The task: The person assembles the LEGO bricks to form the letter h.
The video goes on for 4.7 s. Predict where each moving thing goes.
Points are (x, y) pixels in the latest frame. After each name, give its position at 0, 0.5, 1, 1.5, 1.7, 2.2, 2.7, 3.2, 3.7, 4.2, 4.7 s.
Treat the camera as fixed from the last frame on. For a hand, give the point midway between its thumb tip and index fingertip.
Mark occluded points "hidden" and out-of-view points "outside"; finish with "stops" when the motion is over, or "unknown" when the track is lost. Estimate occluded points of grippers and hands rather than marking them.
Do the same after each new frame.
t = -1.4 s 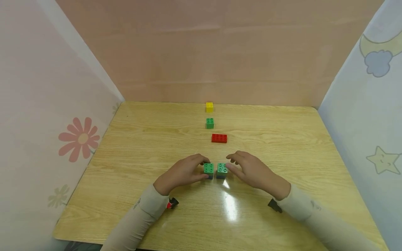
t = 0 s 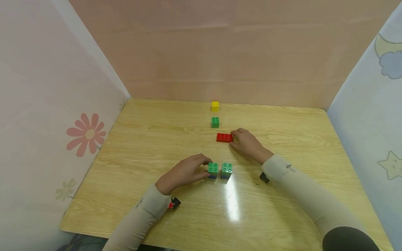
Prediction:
red 2x4 LEGO brick: (225, 138) (225, 138) (226, 139) (222, 147) (220, 153) (218, 160) stops
left hand: (213, 171) (213, 172) (214, 171) (214, 171) (213, 171) (210, 169) (206, 167) (208, 167) (209, 162) (212, 162) (213, 163)
right hand: (234, 139) (233, 139) (235, 142) (231, 150) (230, 156) (227, 163) stops

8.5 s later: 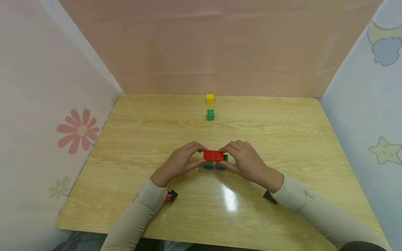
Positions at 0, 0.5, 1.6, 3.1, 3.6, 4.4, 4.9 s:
right hand: (224, 160) (224, 159) (225, 162) (226, 163) (225, 161) (229, 137) (226, 119)

